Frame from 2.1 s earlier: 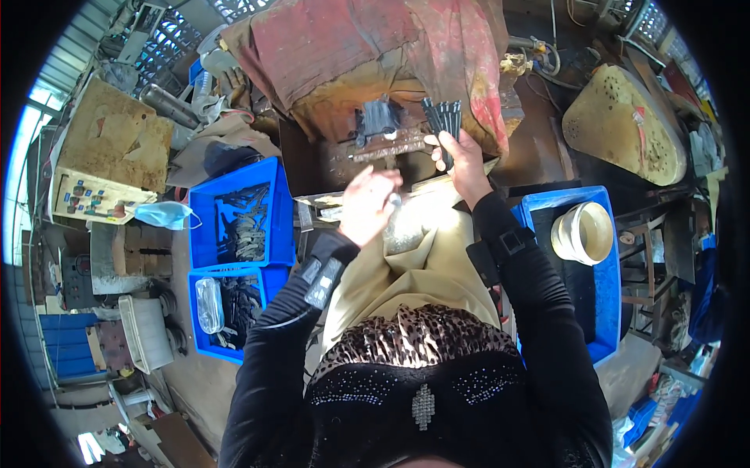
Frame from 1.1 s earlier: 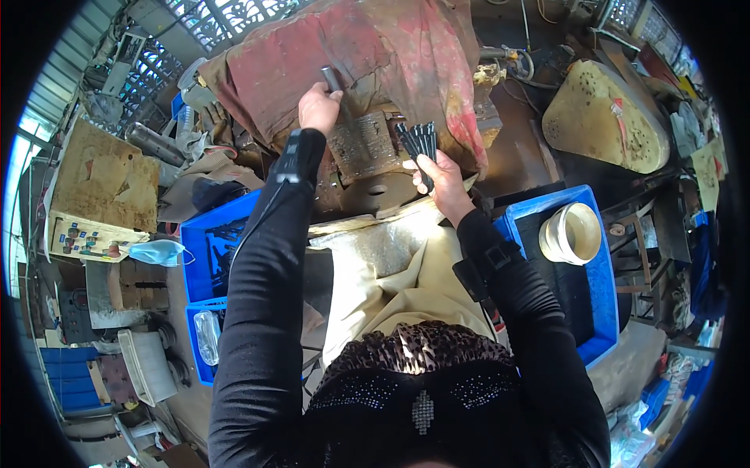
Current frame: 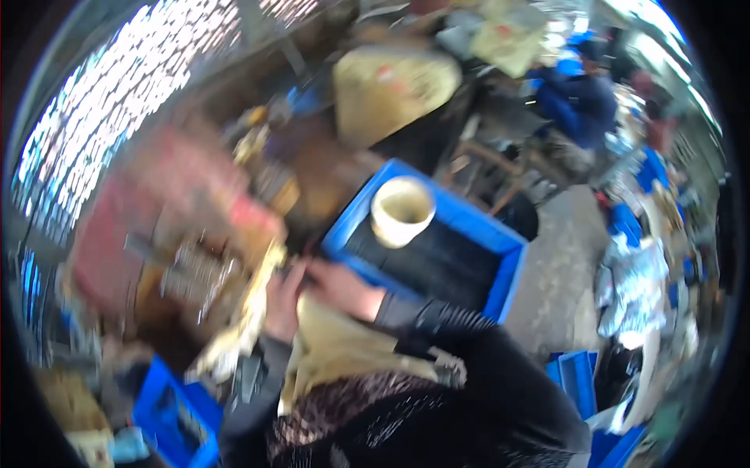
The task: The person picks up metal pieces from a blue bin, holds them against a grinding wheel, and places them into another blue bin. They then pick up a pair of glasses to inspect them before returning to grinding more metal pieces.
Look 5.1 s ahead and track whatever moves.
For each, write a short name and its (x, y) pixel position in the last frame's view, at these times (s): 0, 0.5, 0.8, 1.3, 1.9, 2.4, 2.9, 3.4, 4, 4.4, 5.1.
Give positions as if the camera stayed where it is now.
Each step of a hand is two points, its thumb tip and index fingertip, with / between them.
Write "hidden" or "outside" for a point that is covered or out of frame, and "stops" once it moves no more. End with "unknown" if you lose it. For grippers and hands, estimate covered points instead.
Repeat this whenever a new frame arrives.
bunch of dark metal strips: (291, 268) (406, 246) (454, 281) (457, 278) (422, 213) (403, 215) (412, 222) (422, 231) (399, 236) (376, 250) (386, 246)
left hand: (303, 274)/(305, 262) (263, 255)/(259, 248) (245, 266)/(235, 259) (242, 265)/(231, 258) (239, 269)/(230, 261) (235, 269)/(228, 260) (237, 268)/(228, 260) (239, 270)/(230, 260) (355, 268)/(355, 263) (368, 244)/(365, 251) (356, 244)/(355, 244)
right hand: (306, 286)/(303, 269) (417, 261)/(427, 263) (458, 281)/(463, 284) (460, 277)/(466, 281) (435, 219)/(434, 224) (409, 209)/(412, 209) (408, 218)/(412, 215) (438, 238)/(436, 244) (414, 250)/(408, 246) (386, 265)/(384, 253) (405, 252)/(396, 258)

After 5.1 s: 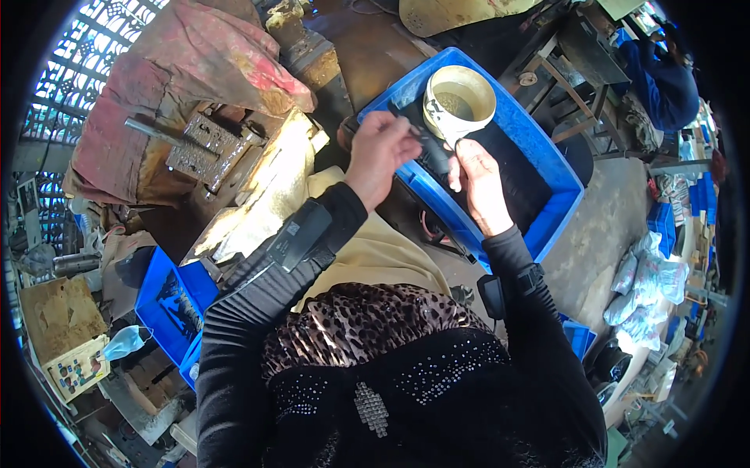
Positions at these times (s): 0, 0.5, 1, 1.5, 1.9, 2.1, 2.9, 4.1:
bunch of dark metal strips: (438, 133) (438, 136) (439, 148) (493, 230) (488, 234) (488, 235) hidden hidden
flat dark metal strip: hidden hidden hidden (242, 120) (229, 117) (226, 121) (227, 124) hidden
left hand: (403, 123)/(401, 122) (414, 132)/(419, 133) (432, 144)/(432, 148) (258, 134)/(257, 124) (246, 133)/(244, 119) (244, 136)/(242, 123) (243, 138)/(239, 128) (189, 215)/(188, 206)
right hand: (461, 147)/(449, 150) (455, 154)/(446, 155) (442, 167)/(439, 161) (496, 239)/(501, 231) (491, 246)/(494, 238) (493, 246)/(494, 240) (489, 235)/(491, 229) (319, 120)/(325, 127)

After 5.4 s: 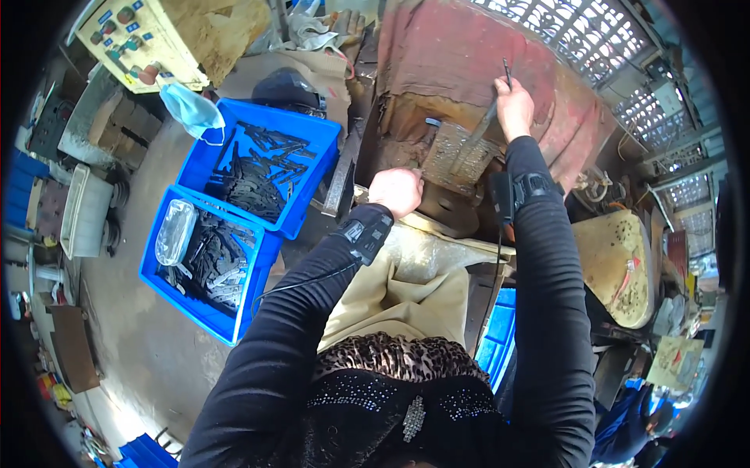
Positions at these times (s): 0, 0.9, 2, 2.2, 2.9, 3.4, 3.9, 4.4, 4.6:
metal grinding jig with handle: (458, 158) (439, 177) (455, 202) stops
flat dark metal strip: (507, 75) hidden hidden (521, 225) (508, 229) (455, 231) (301, 194) (232, 216) (238, 202)
left hand: (422, 183)/(415, 183) (397, 168)/(402, 143) (381, 156)/(376, 152) (421, 176)/(420, 176) (429, 239)/(434, 228) (437, 250)/(444, 243) (291, 187)/(299, 190) (236, 227)/(230, 217) (243, 213)/(236, 205)
right hand: (499, 80)/(502, 80) (481, 133)/(479, 137) (429, 252)/(432, 248) (502, 234)/(494, 234) (501, 230)/(492, 221) (462, 243)/(449, 241) (465, 233)/(459, 220) (471, 234)/(467, 227) (472, 238)/(467, 232)

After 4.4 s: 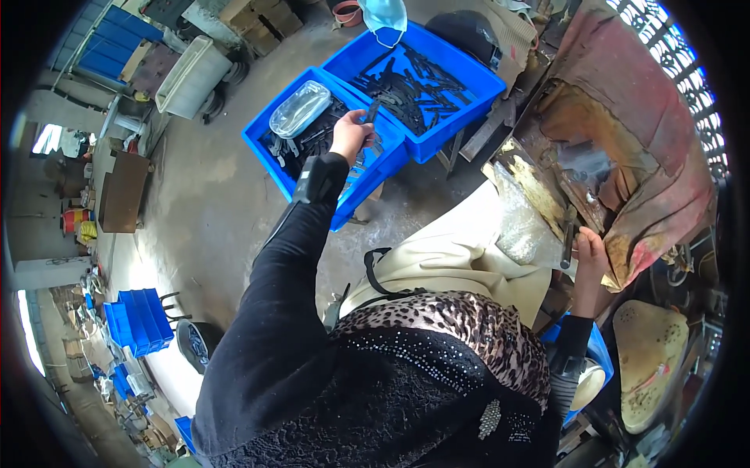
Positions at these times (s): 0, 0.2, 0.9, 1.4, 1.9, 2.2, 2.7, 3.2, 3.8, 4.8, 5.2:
left hand: (371, 125)/(368, 114) (381, 117)/(377, 108) (370, 106)/(359, 97) (413, 152)/(399, 129) (407, 146)/(392, 126) (407, 109)/(409, 100) (437, 109)/(439, 108) (449, 125)/(449, 124) (369, 82)/(366, 81) (330, 155)/(337, 147) (334, 160)/(340, 150)
right hand: (583, 237)/(581, 229) (581, 241)/(579, 234) (581, 256)/(580, 251) (588, 249)/(598, 249) (584, 248)/(588, 251) (589, 258)/(594, 255) (590, 272)/(595, 267) (588, 278)/(595, 274) (593, 280)/(598, 275) (598, 273)/(602, 268) (597, 270)/(602, 266)

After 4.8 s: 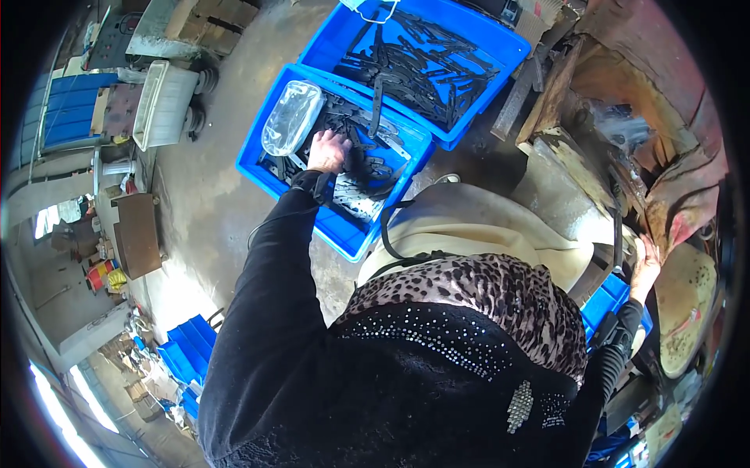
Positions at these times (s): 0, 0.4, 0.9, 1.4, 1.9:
flat dark metal strip: hidden (338, 131) (505, 65) (615, 140) (615, 150)
left hand: (341, 154)/(346, 144) (347, 159)/(351, 145) (487, 87)/(500, 65) (601, 128)/(609, 129) (594, 128)/(609, 140)
right hand: (640, 242)/(642, 235) (640, 242)/(643, 236) (613, 258)/(624, 243) (598, 245)/(610, 237) (599, 244)/(607, 238)

